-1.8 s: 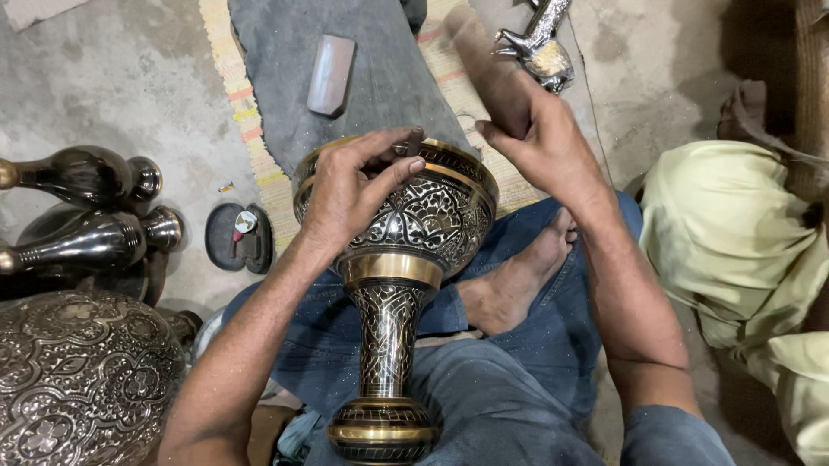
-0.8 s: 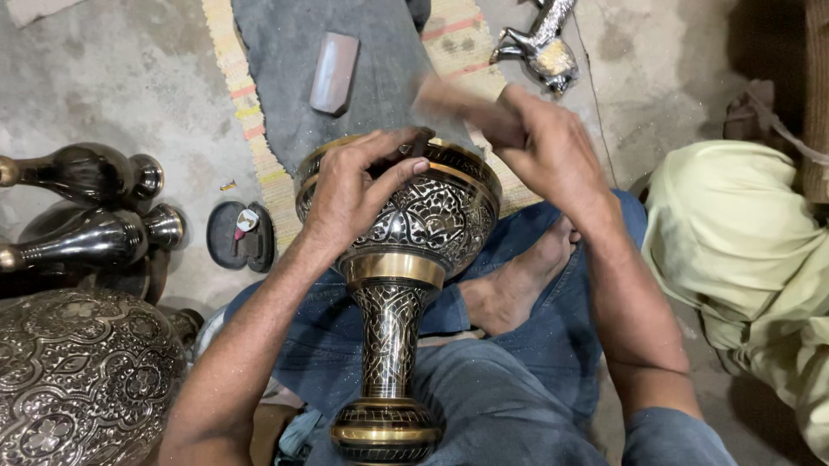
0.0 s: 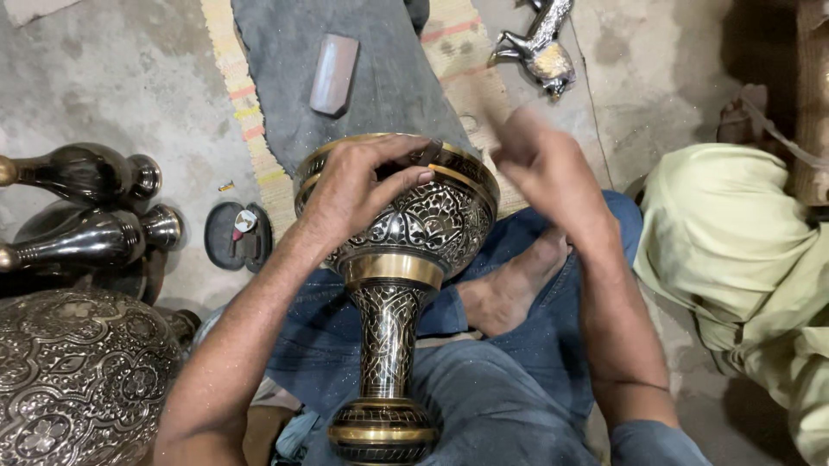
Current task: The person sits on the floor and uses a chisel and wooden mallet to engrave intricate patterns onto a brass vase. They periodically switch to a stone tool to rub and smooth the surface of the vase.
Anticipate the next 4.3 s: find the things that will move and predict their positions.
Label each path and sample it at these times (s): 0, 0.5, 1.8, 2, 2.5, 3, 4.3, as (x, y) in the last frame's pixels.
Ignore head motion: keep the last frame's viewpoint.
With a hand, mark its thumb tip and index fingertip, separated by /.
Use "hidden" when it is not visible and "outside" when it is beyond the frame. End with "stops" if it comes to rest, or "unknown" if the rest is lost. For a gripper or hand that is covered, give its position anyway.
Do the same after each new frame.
wooden mallet stick: (499, 116) (485, 161) (460, 53) (471, 57) (457, 58) (474, 29) (480, 80)
small steel chisel: (426, 153) (422, 135) (388, 135) (385, 137) (389, 135) (394, 133) (390, 143)
left hand: (427, 179)/(425, 141) (419, 154)/(419, 117) (407, 145)/(391, 138) (406, 146)/(391, 139) (407, 148)/(393, 131) (408, 149)/(392, 129) (408, 150)/(393, 139)
right hand: (501, 164)/(512, 142) (506, 196)/(517, 165) (470, 49)/(466, 26) (486, 54)/(482, 31) (494, 79)/(486, 43) (489, 92)/(512, 60) (506, 84)/(490, 56)

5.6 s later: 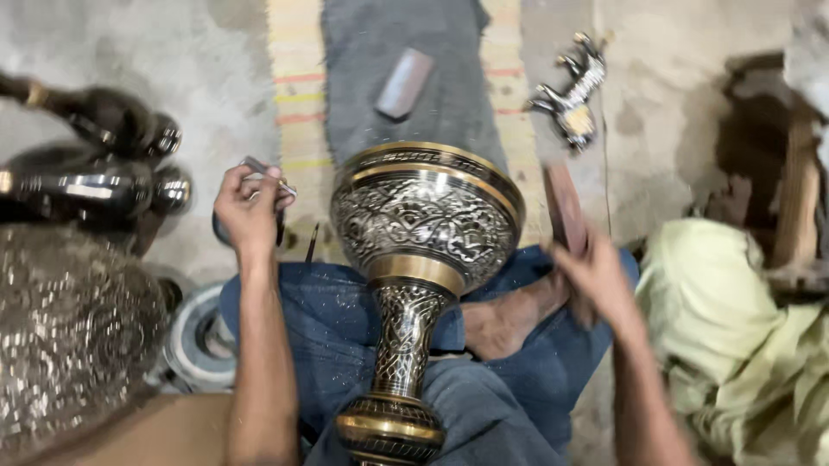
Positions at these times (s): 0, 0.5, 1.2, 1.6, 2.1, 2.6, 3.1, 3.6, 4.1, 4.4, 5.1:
wooden mallet stick: (570, 233) (557, 256) (561, 267) (574, 262) (587, 260) (546, 198) (549, 86) (548, 79) (557, 86) (564, 52) (528, 385)
small steel chisel: (269, 176) (297, 206) hidden hidden (298, 236) stops
dark flat chisel: (312, 242) (312, 242) (324, 221) (343, 203) (397, 151) (444, 150) (454, 144) (455, 141) (460, 144) (458, 141) (329, 149)
engraved black and brass vase: (417, 263) (417, 263) (417, 263) (417, 263) (417, 263) (409, 260) (411, 257) (411, 256) (411, 257) (409, 254) (401, 261)
left hand: (273, 172)/(259, 166) (288, 208)/(287, 201) (310, 212)/(302, 198) (309, 190)/(306, 182) (420, 167)/(408, 158) (453, 170)/(446, 156) (463, 171)/(449, 152) (463, 167)/(450, 148) (465, 167)/(451, 141) (462, 173)/(446, 147) (326, 157)/(319, 149)
right hand: (547, 245)/(557, 228) (547, 254)/(555, 259) (547, 254)/(552, 260) (550, 255)/(553, 254) (553, 258)/(557, 258) (534, 223)/(546, 193) (541, 101)/(544, 72) (538, 91)/(543, 58) (555, 98)/(558, 70) (552, 89)/(571, 60) (525, 322)/(535, 296)

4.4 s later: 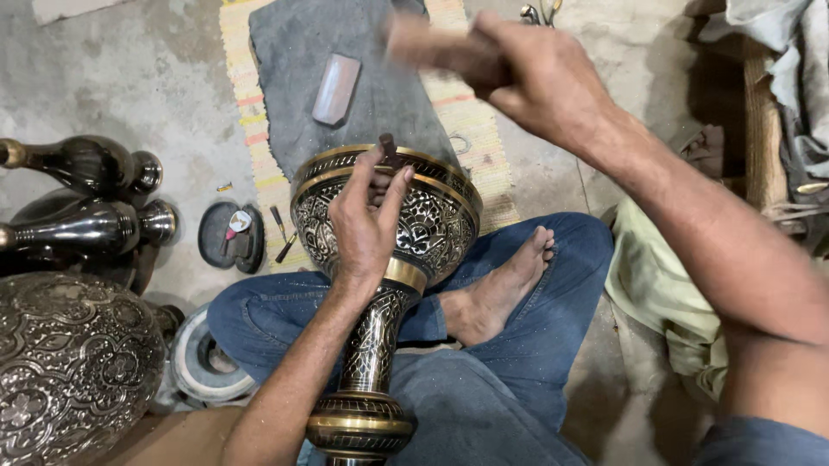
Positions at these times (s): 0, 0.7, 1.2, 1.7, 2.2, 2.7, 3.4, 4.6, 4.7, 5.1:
wooden mallet stick: (460, 54) (499, 382) (447, 379) stops
grey sharpening stone: (335, 89) (335, 89) (326, 101) (334, 234) (348, 237) (353, 234) (357, 231) (357, 235) (353, 235) (359, 236)
dark flat chisel: (389, 151) (260, 178) (241, 288) (272, 288) (300, 274) (330, 258) (334, 247) (340, 238) (335, 245) (346, 237)
left hand: (405, 181)/(387, 156) (268, 183)/(261, 175) (257, 292)/(257, 266) (289, 290)/(286, 263) (312, 274)/(313, 253) (339, 273)/(334, 241) (339, 269)/(337, 232) (341, 264)/(340, 237) (340, 275)/(342, 244) (345, 267)/(344, 238)
right hand: (476, 87)/(487, 56) (492, 321)/(504, 292) (326, 147)/(325, 62) (344, 276)/(318, 189) (344, 279)/(350, 198) (342, 277)/(350, 197) (341, 274)/(355, 194) (345, 280)/(348, 192) stops

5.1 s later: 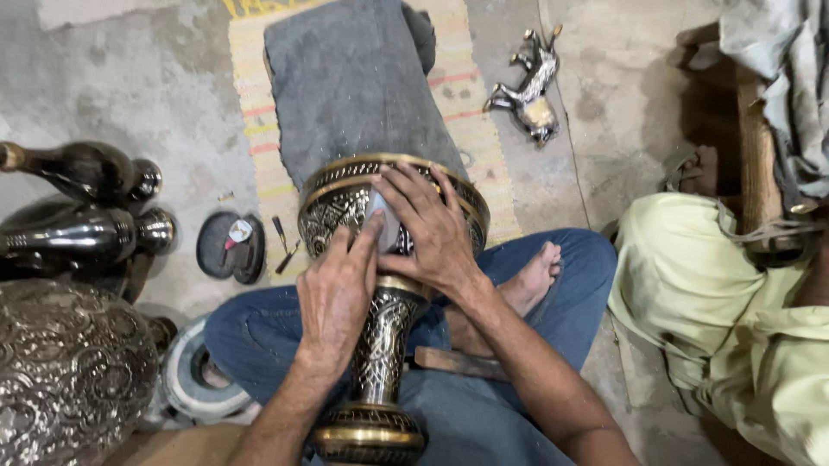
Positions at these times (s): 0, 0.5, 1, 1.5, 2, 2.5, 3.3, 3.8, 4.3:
dark flat chisel: (374, 220) (367, 243) (372, 209) (362, 235) (367, 209) (371, 212) (373, 195) (359, 243) (371, 193)
left hand: (369, 252)/(369, 223) (372, 242)/(371, 212) (371, 235)/(368, 207) (366, 242)/(364, 214) (366, 240)/(365, 213) (376, 235)/(371, 206) (371, 230)/(367, 204) (368, 243)/(362, 216) (372, 225)/(365, 212)

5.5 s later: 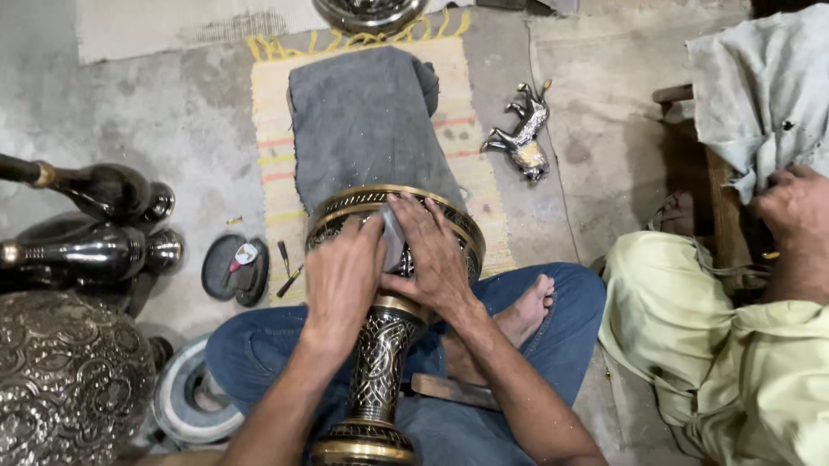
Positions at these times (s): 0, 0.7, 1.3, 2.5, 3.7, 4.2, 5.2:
dark flat chisel: (378, 220) (384, 209) (373, 242) (370, 233) (381, 249) (386, 233) (368, 262)
left hand: (379, 243)/(372, 230) (382, 238)/(376, 219) (386, 250)/(379, 230) (362, 260)/(365, 235) (381, 262)/(380, 236) (383, 257)/(382, 235) (371, 269)/(370, 242)

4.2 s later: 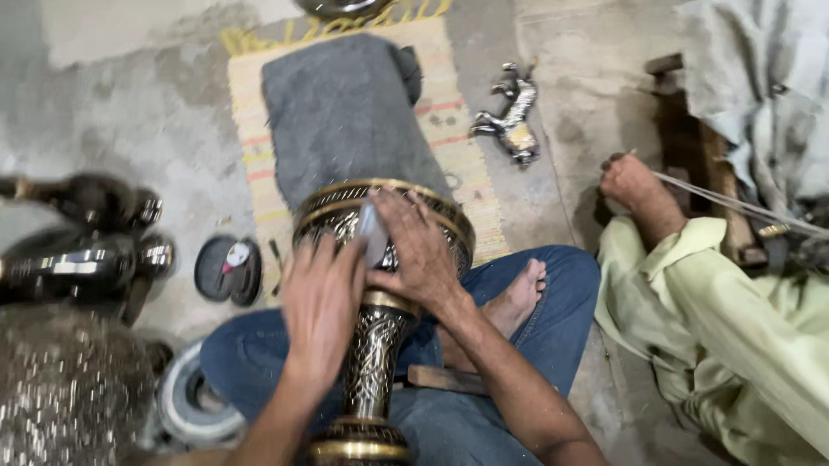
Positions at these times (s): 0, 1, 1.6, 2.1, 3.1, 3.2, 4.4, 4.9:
dark flat chisel: (363, 233) (348, 263) (356, 237) (351, 264) (356, 213) (347, 232) (360, 225) (349, 257)
left hand: (361, 258)/(359, 235) (351, 270)/(348, 243) (355, 260)/(354, 237) (354, 272)/(349, 244) (356, 229)/(355, 207) (339, 242)/(343, 226) (353, 256)/(356, 231) (354, 262)/(353, 230)

